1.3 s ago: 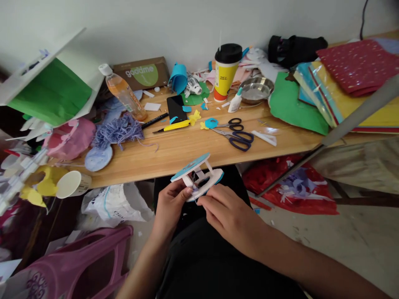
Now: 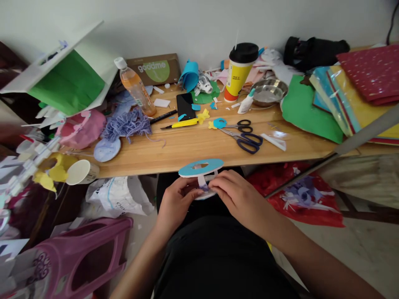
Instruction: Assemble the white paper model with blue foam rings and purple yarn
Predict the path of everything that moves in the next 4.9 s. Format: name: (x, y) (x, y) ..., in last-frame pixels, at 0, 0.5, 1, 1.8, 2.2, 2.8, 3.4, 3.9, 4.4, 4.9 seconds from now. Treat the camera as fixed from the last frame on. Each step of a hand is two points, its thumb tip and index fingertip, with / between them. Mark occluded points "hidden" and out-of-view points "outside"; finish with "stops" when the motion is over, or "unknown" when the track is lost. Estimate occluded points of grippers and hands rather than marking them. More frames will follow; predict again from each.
white paper model with blue foam rings and purple yarn: (201, 176) (193, 173) (194, 166) (190, 162) (195, 165) (189, 167) (192, 168) (200, 167) (203, 168) (200, 173)
left hand: (203, 190)/(202, 181) (187, 187)/(195, 179) (198, 180)/(201, 172) (197, 175)/(196, 180) (191, 175)/(193, 173) (192, 177)/(194, 178) (196, 180)/(200, 177) (197, 182)/(204, 177) (200, 183)/(203, 183) (200, 184)/(203, 185)
right hand: (217, 188)/(210, 191) (205, 172)/(203, 175) (201, 167)/(199, 166) (202, 164)/(201, 162) (198, 172)/(198, 167) (193, 181)/(194, 179) (204, 179)/(201, 180) (206, 179)/(204, 184) (208, 184)/(207, 190) (213, 188)/(206, 188)

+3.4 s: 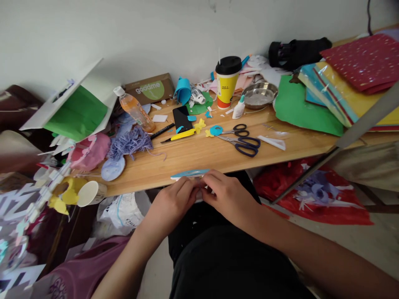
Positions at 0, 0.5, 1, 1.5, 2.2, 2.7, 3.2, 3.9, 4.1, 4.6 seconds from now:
white paper model with blue foam rings and purple yarn: (192, 179) (199, 177) (202, 178) (200, 183) (198, 186) (198, 188) (198, 188) (209, 190) (211, 196) (211, 198)
left hand: (196, 191)/(200, 188) (198, 193)/(204, 187) (201, 194)/(204, 193) (201, 194)/(204, 195) (196, 197)/(201, 199) (202, 201)/(206, 202) (203, 204)/(207, 203) (203, 205)/(206, 202) (210, 207)/(212, 196) (212, 207)/(215, 206)
right hand: (206, 188)/(202, 190) (207, 189)/(205, 194) (209, 194)/(208, 200) (214, 197)/(207, 198) (211, 197)/(202, 195) (211, 198)/(208, 202) (215, 203)/(213, 209) (222, 202)/(219, 203) (220, 204)/(219, 202) (224, 216)/(221, 218)

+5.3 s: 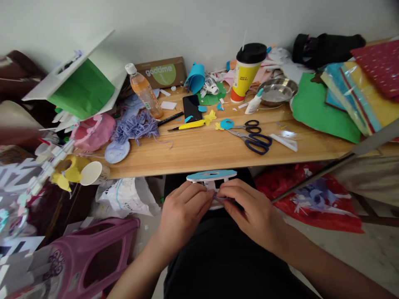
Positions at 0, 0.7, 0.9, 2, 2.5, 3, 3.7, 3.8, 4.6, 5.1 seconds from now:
white paper model with blue foam rings and purple yarn: (213, 185) (217, 185) (219, 190) (216, 190) (204, 185) (192, 172) (186, 165) (186, 160) (195, 158) (198, 159)
large scissors with dark blue handles: (251, 140) (251, 140) (251, 140) (251, 140) (251, 140) (251, 140) (253, 145) (262, 146) (226, 153) (223, 154)
left hand: (210, 198)/(215, 196) (213, 207)/(219, 207) (215, 206)/(220, 210) (214, 215)/(216, 225) (205, 213)/(210, 227) (183, 192)/(185, 194) (168, 160)/(178, 155) (172, 155)/(179, 152) (187, 142)/(192, 140) (192, 144)/(200, 141)
right hand: (225, 197)/(216, 197) (226, 210)/(216, 216) (229, 211)/(218, 215) (229, 239)/(215, 237) (225, 245)/(211, 239) (237, 190)/(234, 178) (261, 150)/(264, 149) (266, 152)/(266, 149) (237, 161)/(235, 152) (233, 159)/(231, 153)

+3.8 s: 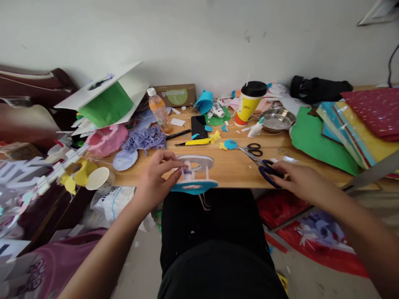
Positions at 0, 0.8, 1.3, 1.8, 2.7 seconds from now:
white paper model with blue foam rings and purple yarn: (193, 175) (201, 174) (204, 175) (206, 175) (210, 177)
large scissors with dark blue handles: (264, 169) (231, 172) (228, 172) (230, 172) (235, 174)
left hand: (182, 169)/(187, 167) (195, 158)/(200, 157) (200, 161)/(207, 159) (202, 160)/(208, 159) (208, 163)/(215, 162)
right hand: (269, 175)/(268, 172) (240, 180)/(239, 172) (236, 178)/(234, 172) (239, 177)/(237, 173) (245, 179)/(241, 175)

